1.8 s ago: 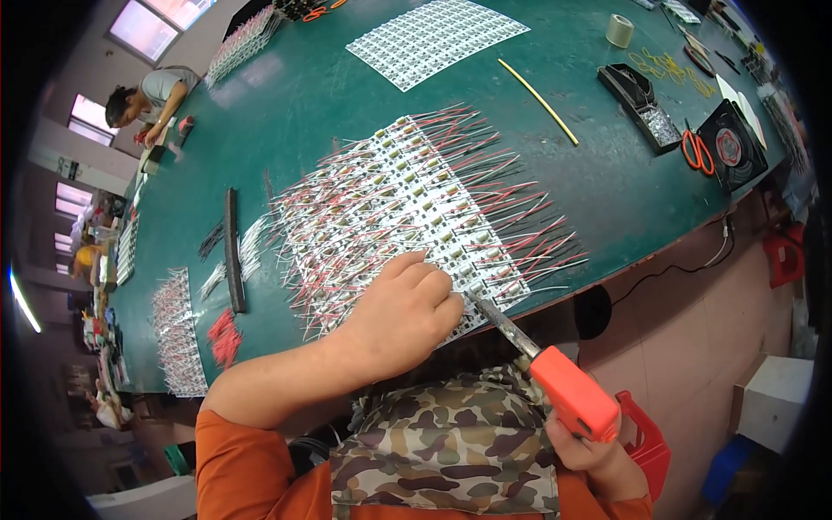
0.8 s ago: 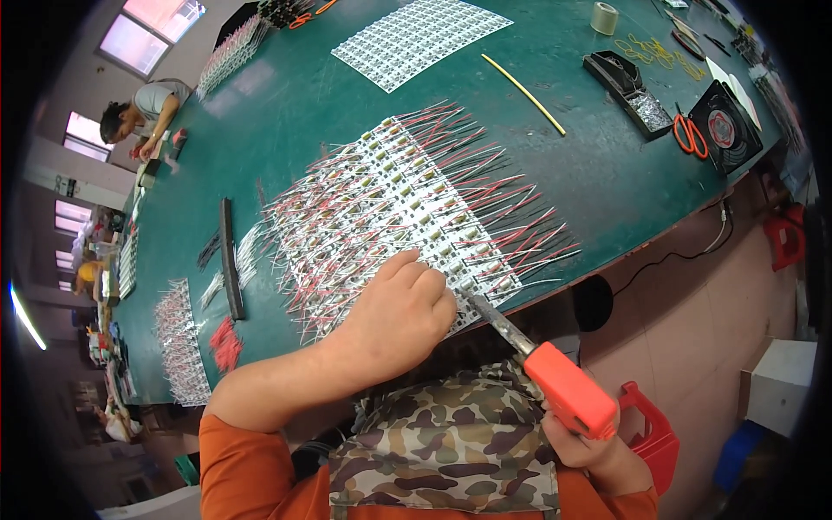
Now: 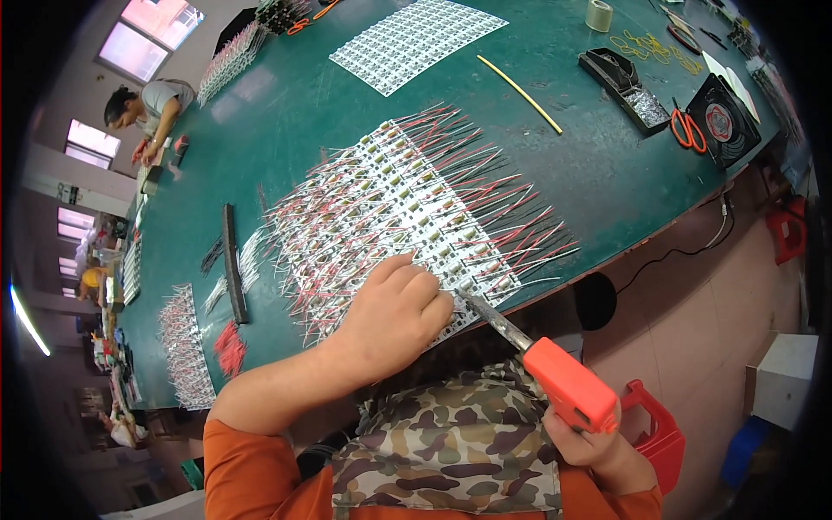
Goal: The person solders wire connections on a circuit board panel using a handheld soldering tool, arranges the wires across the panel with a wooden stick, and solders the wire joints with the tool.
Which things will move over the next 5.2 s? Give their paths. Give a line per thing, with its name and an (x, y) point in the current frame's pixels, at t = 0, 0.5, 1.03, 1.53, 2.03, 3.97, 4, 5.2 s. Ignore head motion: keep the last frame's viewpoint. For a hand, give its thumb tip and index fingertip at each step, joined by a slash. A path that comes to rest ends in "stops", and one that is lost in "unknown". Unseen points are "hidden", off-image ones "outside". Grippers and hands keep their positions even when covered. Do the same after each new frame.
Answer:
orange soldering gun: (563, 377) (561, 378) (566, 378) (567, 378) (559, 377) (571, 383) (571, 383) (584, 389)
right hand: (544, 422)/(565, 370) (543, 422)/(563, 372) (544, 424)/(563, 379) (545, 423)/(569, 374) (542, 420)/(562, 373) (554, 425)/(574, 379) (554, 424)/(575, 377) (562, 424)/(573, 407)

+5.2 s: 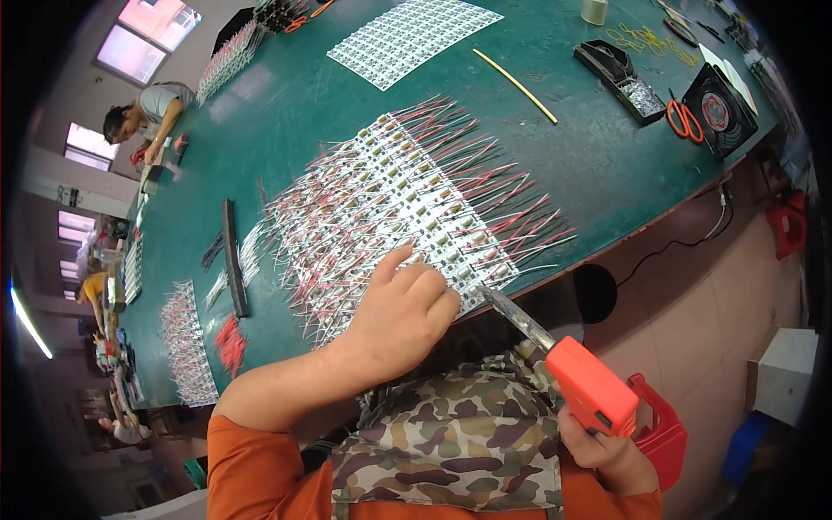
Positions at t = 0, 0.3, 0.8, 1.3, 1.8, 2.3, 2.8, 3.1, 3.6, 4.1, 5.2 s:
orange soldering gun: (584, 378) (582, 382) (580, 381) (581, 378) (580, 384) (569, 383) (565, 383) (564, 382) (577, 381) (609, 367) (667, 114)
left hand: (437, 310)/(451, 298) (444, 319)/(455, 305) (437, 315)/(458, 299) (440, 318)/(458, 303) (436, 313)/(457, 303) (438, 317)/(457, 305) (441, 317)/(457, 303) (440, 318)/(457, 304) (438, 318)/(457, 304) (431, 322)/(451, 307) (279, 307)/(277, 298)
right hand: (563, 415)/(573, 397) (560, 422)/(573, 387) (558, 420)/(579, 374) (560, 417)/(581, 376) (557, 423)/(579, 378) (551, 422)/(574, 378) (550, 421)/(568, 377) (550, 418)/(570, 374) (558, 419)/(565, 388) (587, 404)/(587, 381) (673, 130)/(679, 147)

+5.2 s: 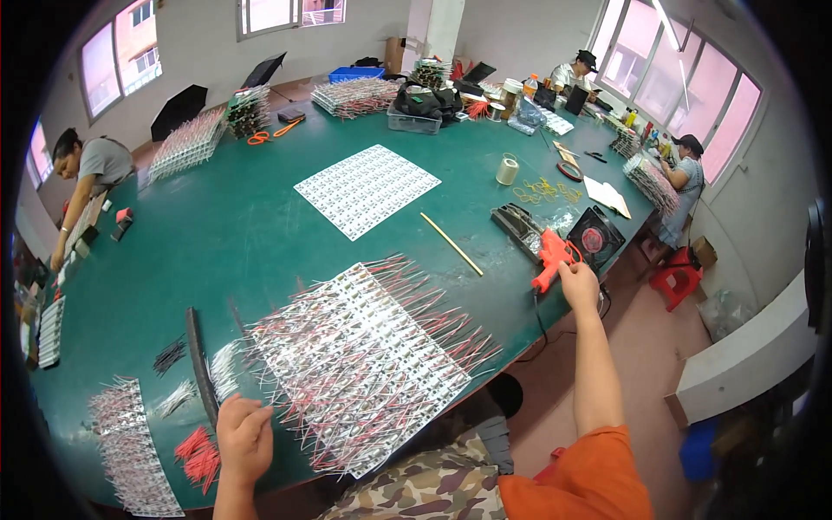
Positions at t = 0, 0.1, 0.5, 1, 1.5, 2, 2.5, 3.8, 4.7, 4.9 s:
thin wooden stick: (452, 243) (452, 243) (448, 239) (510, 386) (510, 418) (497, 415) (485, 399) (429, 334) (428, 331) (425, 328)
left hand: (268, 420)/(270, 413) (273, 417)/(275, 409) (263, 412)/(266, 405) (340, 395)/(344, 387) (347, 391)/(349, 387) (346, 392)/(347, 386) (346, 391)/(347, 386) (352, 397)/(354, 390) stops
right hand: (559, 261)/(563, 271) (539, 258)/(549, 257) (467, 261)/(468, 257) (526, 425)/(520, 412) (537, 456)/(531, 446) (526, 454)/(520, 446) (518, 437)/(509, 431) (472, 373)/(472, 368) stops

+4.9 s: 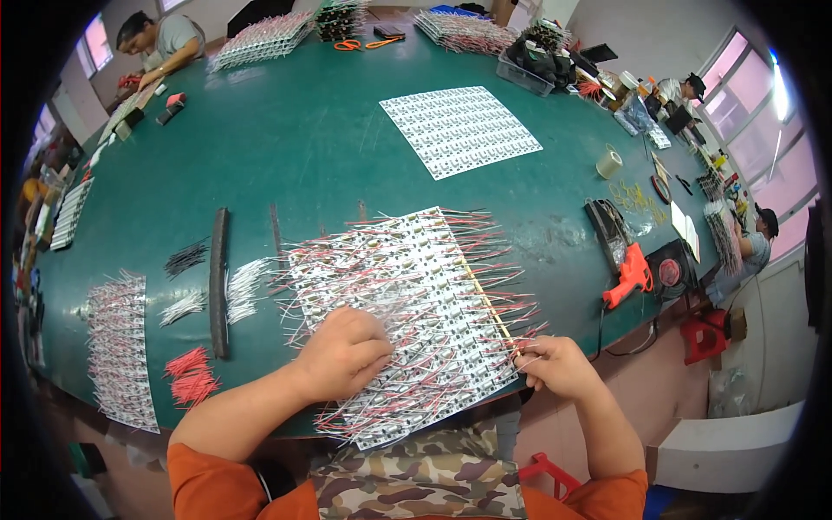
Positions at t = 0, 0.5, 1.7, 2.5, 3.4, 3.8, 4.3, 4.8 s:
thin wooden stick: (490, 305) (490, 304) (480, 316) (467, 313) (479, 342) (421, 394) (504, 312) (491, 298)
left hand: (387, 359)/(389, 354) (387, 359)/(389, 353) (385, 357)/(387, 350) (387, 355)/(389, 350) (366, 335)/(368, 331) (365, 335)/(367, 331) (373, 317)/(377, 310) (372, 318)/(374, 312)
right hand: (520, 361)/(515, 357) (519, 358)/(515, 356) (509, 382)/(501, 361) (497, 386)/(486, 361) (507, 409)/(503, 388) (476, 437)/(461, 418) (545, 368)/(541, 350) (526, 347)/(521, 331)

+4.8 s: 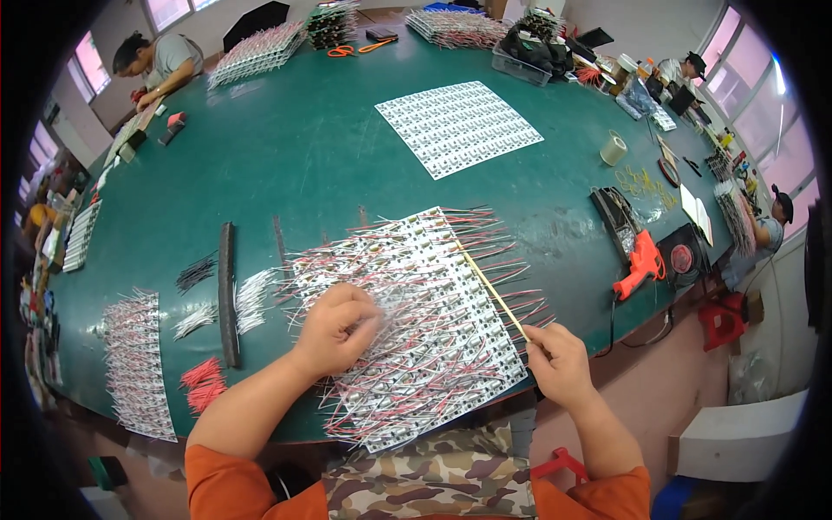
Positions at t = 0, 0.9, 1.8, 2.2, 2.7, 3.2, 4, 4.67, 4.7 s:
thin wooden stick: (497, 296) (483, 274) (460, 246) (450, 240) (451, 242) (448, 244) (401, 264) (560, 232) (564, 229)
right hand: (535, 345)/(529, 328) (516, 327)/(510, 310) (500, 301)/(490, 284) (491, 292)/(480, 274) (478, 300)/(470, 286) (463, 304)/(455, 288) (444, 326)/(429, 310) (583, 304)/(592, 286) (583, 299)/(594, 281)

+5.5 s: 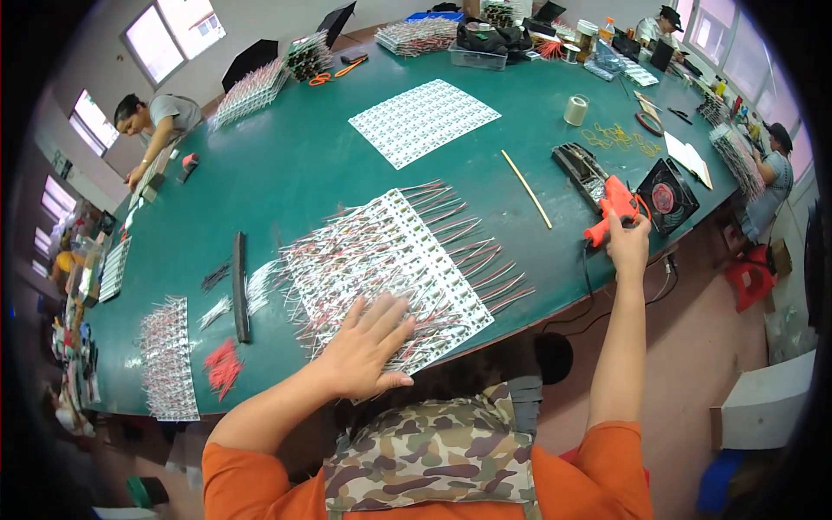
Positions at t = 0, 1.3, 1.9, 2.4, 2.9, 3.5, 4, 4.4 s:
orange soldering gun: (618, 203) (597, 265) (571, 277) (580, 281) (571, 288) (578, 293) stops
circuit board panel with red and white wires: (385, 292) (391, 293) (401, 289) stops
left hand: (411, 381)/(408, 318) (357, 347)/(349, 287) (340, 317)/(332, 274) (254, 281)/(255, 278) (254, 281)/(260, 276) (252, 281)/(259, 265) (248, 278)/(251, 276) (263, 265)/(268, 265)
right hand: (611, 210)/(636, 217) (592, 294)/(586, 287) (565, 314)/(566, 286) (575, 319)/(575, 294) (565, 328)/(572, 302) (570, 332)/(574, 305) (573, 333)/(578, 307) (565, 338)/(568, 308)

